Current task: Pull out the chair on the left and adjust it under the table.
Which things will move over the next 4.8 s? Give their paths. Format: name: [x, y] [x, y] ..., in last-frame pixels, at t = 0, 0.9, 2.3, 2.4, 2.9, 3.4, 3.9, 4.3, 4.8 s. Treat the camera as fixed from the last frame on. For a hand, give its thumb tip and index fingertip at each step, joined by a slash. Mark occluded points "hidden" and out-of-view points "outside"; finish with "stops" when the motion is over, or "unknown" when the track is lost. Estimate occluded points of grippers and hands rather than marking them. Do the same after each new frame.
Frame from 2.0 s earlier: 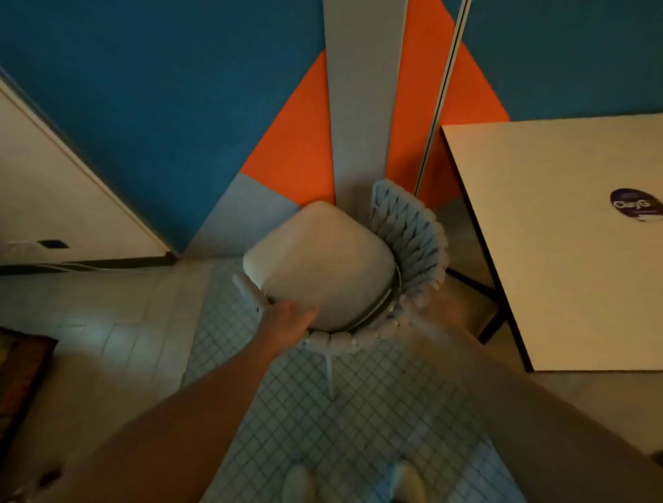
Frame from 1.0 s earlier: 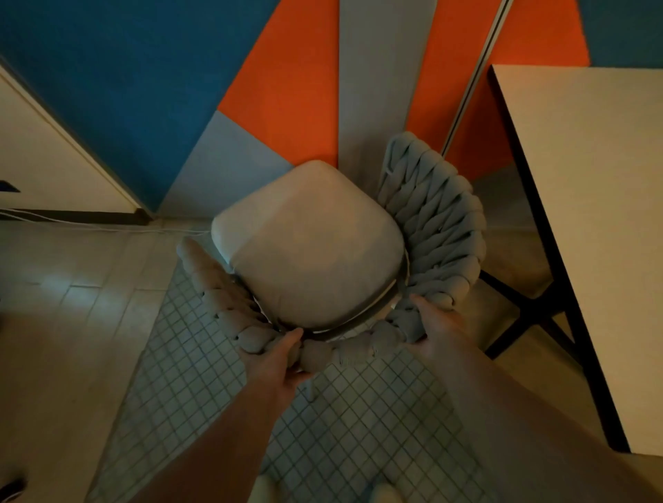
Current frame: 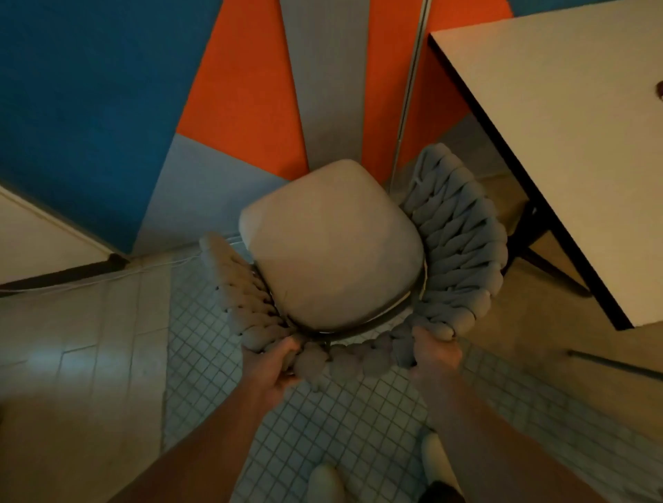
grey woven chair with seat cushion: [344, 261] [356, 263] [354, 268] [353, 267] [358, 270] [353, 275] [349, 273] [350, 270] [346, 268]
left hand: [301, 342]/[292, 332] [308, 332]/[284, 330] [265, 307]/[268, 297] [265, 303]/[262, 291] [280, 315]/[277, 308] [269, 314]/[271, 305] [258, 288]/[264, 274] [261, 276]/[266, 269] [257, 279]/[264, 264]
right hand: [410, 326]/[430, 328] [430, 311]/[433, 319] [372, 352]/[390, 358] [378, 355]/[390, 363] [397, 352]/[414, 356] [377, 365]/[391, 370] [347, 368]/[361, 375] [344, 359]/[352, 377] [329, 357]/[340, 369]

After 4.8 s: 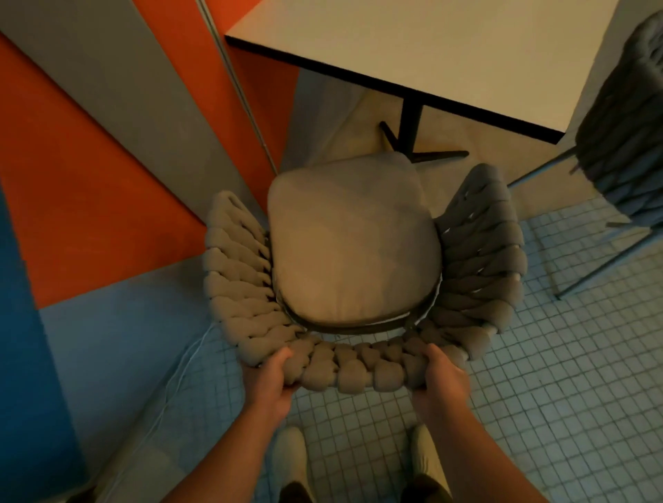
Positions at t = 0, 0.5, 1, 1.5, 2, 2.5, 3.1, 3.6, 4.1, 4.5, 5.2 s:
grey woven chair with seat cushion: [358, 265] [344, 268] [334, 270] [334, 270] [316, 262] [291, 260] [281, 268] [287, 265] [288, 262] [286, 266] [287, 248]
left hand: [294, 348]/[283, 331] [261, 340]/[251, 317] [232, 317]/[229, 300] [235, 322]/[233, 304] [211, 300]/[208, 285] [174, 285]/[173, 264] [163, 295]/[161, 274] [171, 294]/[170, 277] [174, 292]/[173, 275] [170, 294]/[167, 277] [118, 347]/[147, 318]
right hand: [419, 342]/[428, 343] [383, 356]/[392, 357] [337, 358]/[351, 363] [365, 358]/[376, 367] [329, 353]/[343, 360] [273, 351]/[286, 364] [265, 358]/[294, 369] [272, 357]/[299, 361] [274, 358]/[304, 360] [273, 364]/[303, 368] [217, 398]/[230, 408]

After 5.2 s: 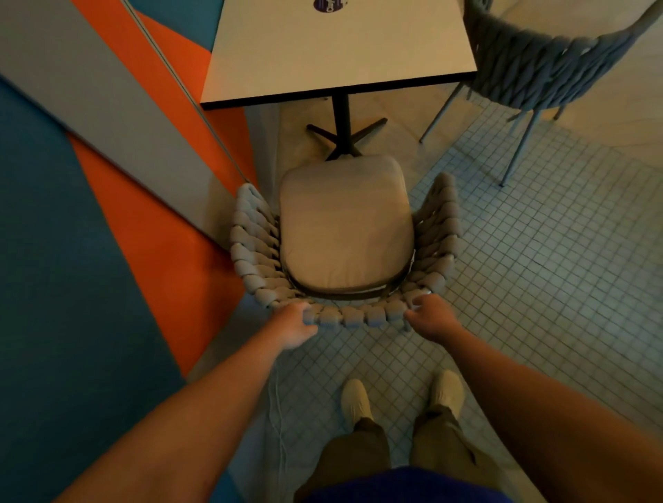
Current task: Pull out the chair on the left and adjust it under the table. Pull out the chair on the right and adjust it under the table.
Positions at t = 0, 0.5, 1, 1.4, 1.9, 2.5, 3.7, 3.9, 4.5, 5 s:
grey woven chair with seat cushion: [549, 41] [549, 41] [549, 41] [549, 41] [549, 41] [549, 41] [533, 36] [531, 35] [543, 32] [544, 32]
left hand: [318, 327]/[312, 309] [388, 298]/[381, 281] [519, 251]/[502, 239] [559, 174]/[545, 169] [578, 65]/[562, 72] [549, 15]/[533, 33] [498, 35]/[477, 41] [511, 41]/[492, 49] [550, 43]/[529, 54] [520, 32]/[501, 50]
right hand: [405, 309]/[412, 314] [448, 296]/[452, 290] [581, 237]/[577, 234] [624, 165]/[621, 167] [624, 64]/[620, 72] [610, 23]/[606, 45] [574, 42]/[577, 54] [591, 34]/[593, 43] [630, 15]/[629, 27] [620, 13]/[618, 33]

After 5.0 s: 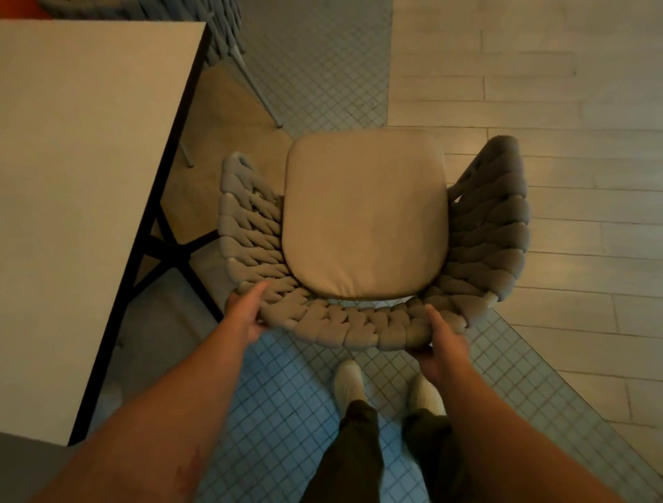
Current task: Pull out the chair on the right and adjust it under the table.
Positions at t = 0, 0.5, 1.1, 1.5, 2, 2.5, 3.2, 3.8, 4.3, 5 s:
left hand: [274, 279]/[263, 285] [270, 291]/[257, 284] [296, 315]/[288, 309] [318, 330]/[307, 322] [324, 326]/[312, 328] [350, 326]/[341, 323] [380, 344]/[362, 335] [408, 334]/[385, 334] [468, 306]/[432, 314] [499, 277]/[428, 281]
right hand: [422, 305]/[433, 315] [414, 316]/[431, 321] [443, 291]/[457, 288] [466, 285]/[478, 281] [473, 276]/[482, 276] [495, 250]/[480, 265] [487, 248]/[478, 244] [475, 212]/[465, 212] [472, 237]/[471, 235] [506, 239]/[488, 210]

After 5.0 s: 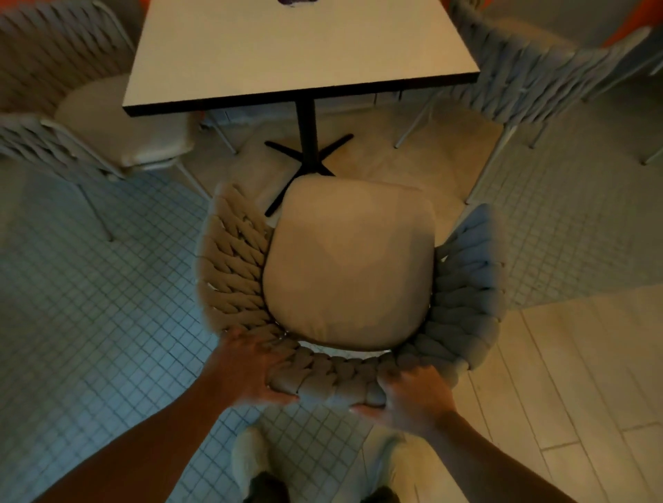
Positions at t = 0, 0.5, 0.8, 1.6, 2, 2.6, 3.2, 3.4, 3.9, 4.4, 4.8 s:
grey woven chair with seat cushion: [349, 285] [356, 281] [363, 277] [371, 273] [369, 271] [368, 273] [356, 266] [357, 265] [354, 270] [352, 277] [341, 262]
left hand: [301, 401]/[298, 340] [338, 398]/[319, 343] [343, 396]/[327, 346] [389, 394]/[353, 365] [375, 376]/[346, 356] [311, 339]/[286, 334] [288, 328]/[270, 319] [292, 326]/[273, 317] [296, 346]/[276, 337] [293, 351]/[271, 346] [289, 361]/[263, 334]
right hand: [354, 410]/[387, 387] [390, 397]/[423, 378] [400, 393]/[431, 372] [430, 383]/[447, 355] [427, 359]/[444, 352] [464, 326]/[517, 306] [445, 309]/[479, 292] [447, 306]/[477, 289] [447, 312]/[476, 286] [446, 322]/[475, 302] [442, 340]/[456, 309]

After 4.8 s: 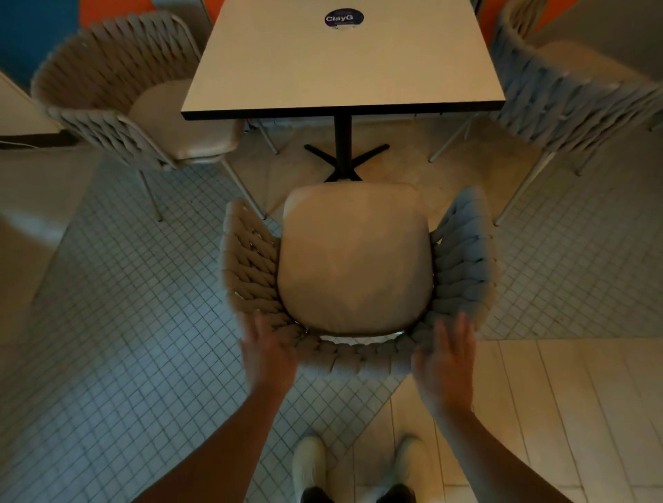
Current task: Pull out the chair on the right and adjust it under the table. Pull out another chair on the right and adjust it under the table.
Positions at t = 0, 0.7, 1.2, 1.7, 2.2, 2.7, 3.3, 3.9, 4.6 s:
grey woven chair with seat cushion: [578, 81] [578, 81] [578, 81] [578, 81] [578, 81] [578, 81] [579, 74] [568, 86] [561, 89]
left hand: [282, 343]/[264, 317] [315, 410]/[319, 385] [348, 362]/[355, 370] [501, 322]/[483, 311] [595, 253]/[573, 248] [583, 128]/[569, 132] [575, 44]/[539, 69] [551, 54]/[521, 56] [561, 75]/[530, 75]
right hand: [421, 348]/[440, 322] [420, 397]/[419, 379] [433, 363]/[442, 357] [580, 315]/[571, 295] outside/[661, 228] [652, 121]/[641, 128] [648, 67]/[622, 93] [616, 86]/[615, 88] [647, 85]/[648, 91]

